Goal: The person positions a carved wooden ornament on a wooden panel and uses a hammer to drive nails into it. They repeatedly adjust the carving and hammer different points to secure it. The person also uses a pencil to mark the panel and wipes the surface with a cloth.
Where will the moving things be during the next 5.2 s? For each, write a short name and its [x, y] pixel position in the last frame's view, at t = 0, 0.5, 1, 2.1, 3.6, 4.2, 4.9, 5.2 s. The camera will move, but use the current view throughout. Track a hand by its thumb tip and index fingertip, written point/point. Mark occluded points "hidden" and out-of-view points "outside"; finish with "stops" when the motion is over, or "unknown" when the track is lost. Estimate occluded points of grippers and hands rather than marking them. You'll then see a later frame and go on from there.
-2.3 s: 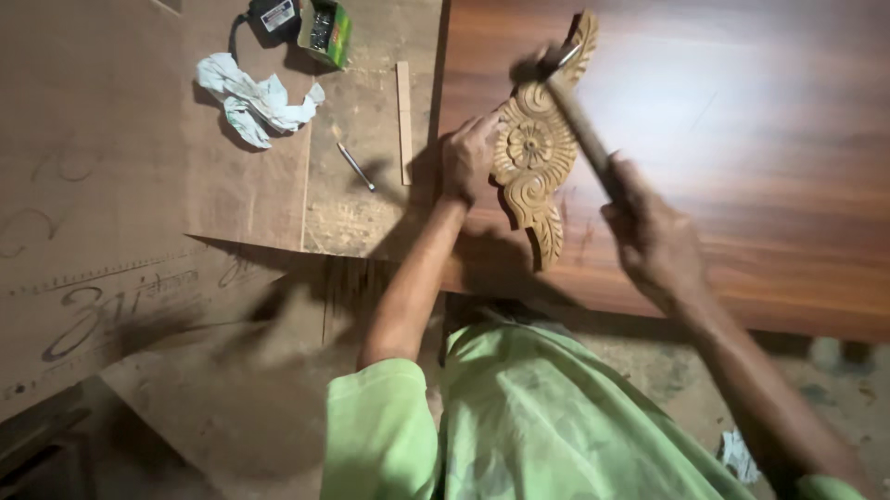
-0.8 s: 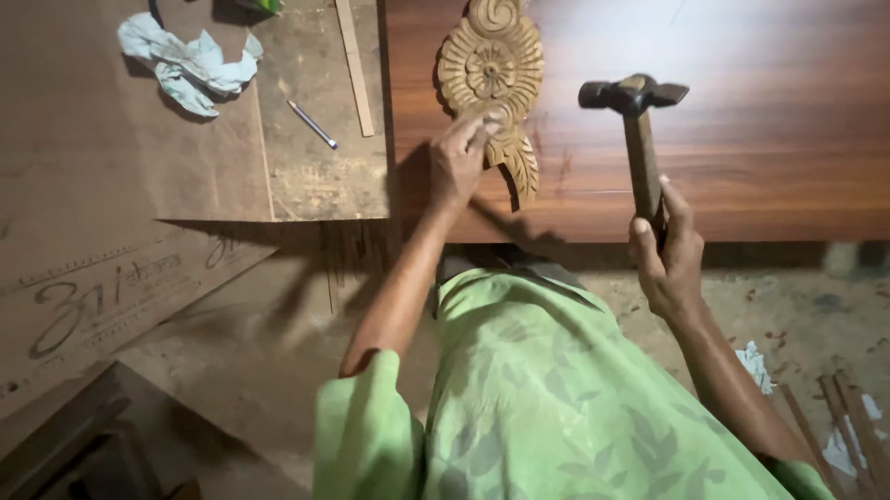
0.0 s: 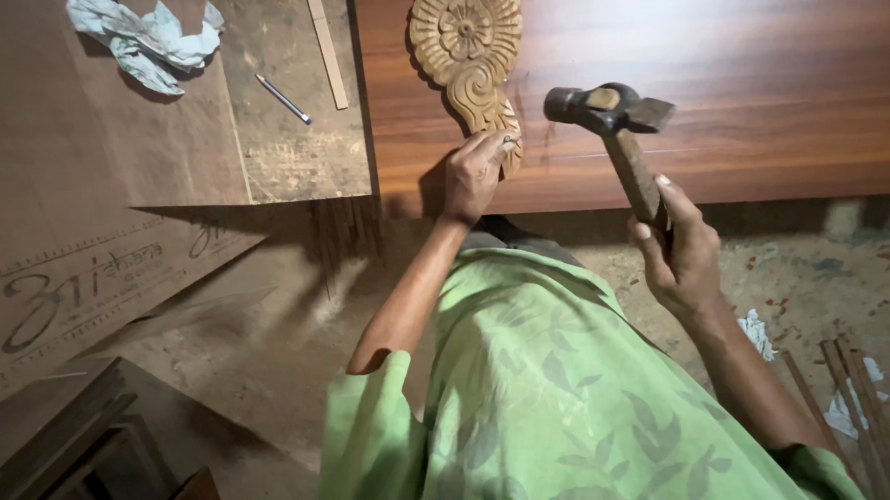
wooden-handled hammer: [630, 169] [575, 174] [582, 172] [573, 177] [594, 162] [807, 189] [624, 147] [801, 188]
right hand: [636, 223]/[661, 181] [634, 222]/[611, 188] [629, 226]/[610, 184] [624, 227]/[604, 185] [639, 227]/[635, 178] [656, 222]/[644, 180] [662, 212]/[662, 166] [674, 221]/[670, 185]

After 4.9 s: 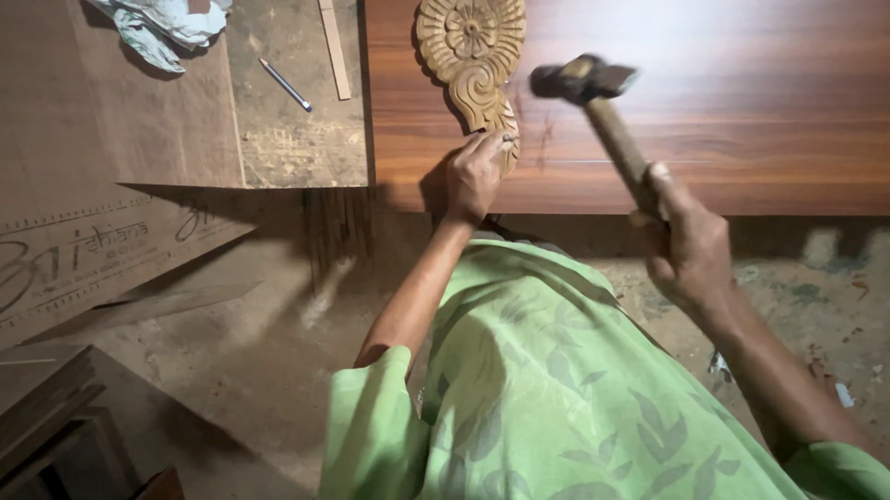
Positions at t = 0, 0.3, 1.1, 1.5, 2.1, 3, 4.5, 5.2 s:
wooden-handled hammer: [619, 146] [785, 192] [595, 160] outside outside stops
blue pencil: [285, 85] [285, 85] [285, 85] [285, 85] [285, 85] [302, 91] [474, 171] [517, 199]
small metal nail punch: [508, 139] [507, 138] hidden hidden [249, 76] hidden hidden hidden
left hand: [498, 145]/[504, 128] [498, 146]/[506, 129] [451, 135]/[454, 139] [378, 122]/[373, 121] [251, 67]/[247, 63] [269, 73]/[277, 55] [457, 130]/[466, 103] outside
right hand: [652, 210]/[655, 164] [664, 219]/[662, 183] [601, 207]/[618, 159] [407, 42]/outside outside [305, 99]/[318, 85] [497, 164]/[494, 155] [546, 181]/[543, 176]

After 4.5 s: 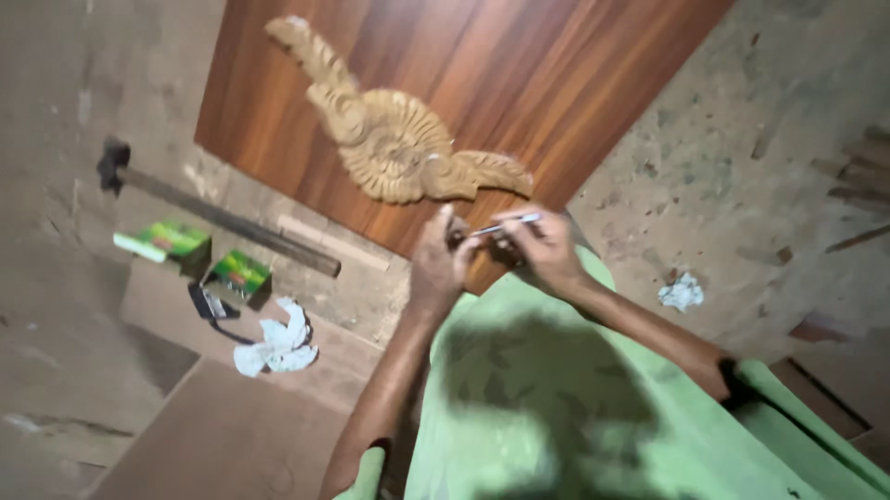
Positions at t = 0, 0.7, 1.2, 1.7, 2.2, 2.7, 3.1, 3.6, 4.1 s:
blue pencil: [506, 225] [558, 187] [550, 194] [555, 190] [555, 189] [555, 190] [553, 191] [468, 88] [358, 25]
left hand: [463, 236]/[447, 215] [387, 96]/[345, 69] [387, 96]/[351, 67] [387, 95]/[350, 68] [387, 96]/[350, 69] [386, 95]/[350, 68] [385, 93]/[348, 67] [292, 72]/[240, 42] [301, 79]/[258, 48]
right hand: [514, 222]/[505, 216] [561, 168]/[555, 166] [552, 177]/[548, 174] [558, 172]/[551, 170] [557, 174]/[552, 172] [557, 172]/[549, 171] [557, 170]/[549, 169] [448, 68]/[437, 66] outside

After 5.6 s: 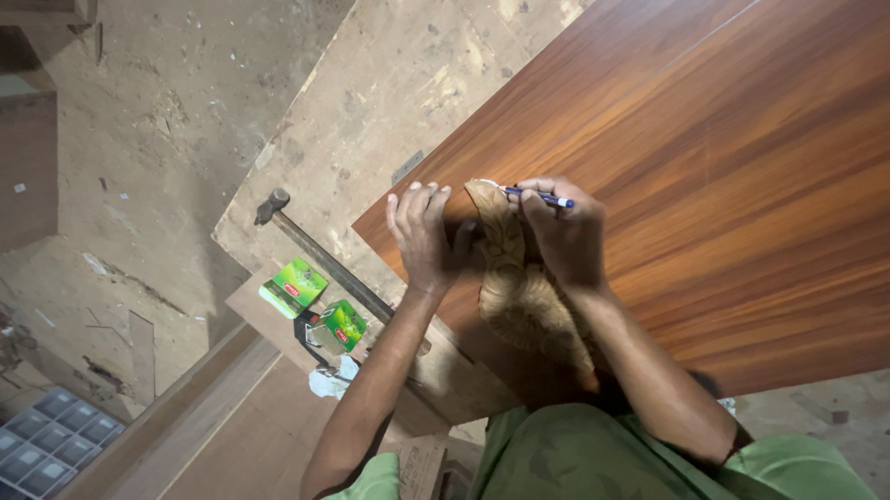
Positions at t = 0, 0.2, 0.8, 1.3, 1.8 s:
blue pencil: [537, 196] [538, 197] [538, 197] [655, 191] [475, 312]
left hand: [471, 220]/[443, 188] [470, 221]/[444, 188] [469, 218]/[441, 188] [517, 143]/[491, 96] [368, 273]/[353, 262]
right hand: [531, 193]/[523, 188] [530, 193]/[522, 187] [530, 192]/[521, 188] [638, 187]/[633, 166] [510, 337]/[475, 317]

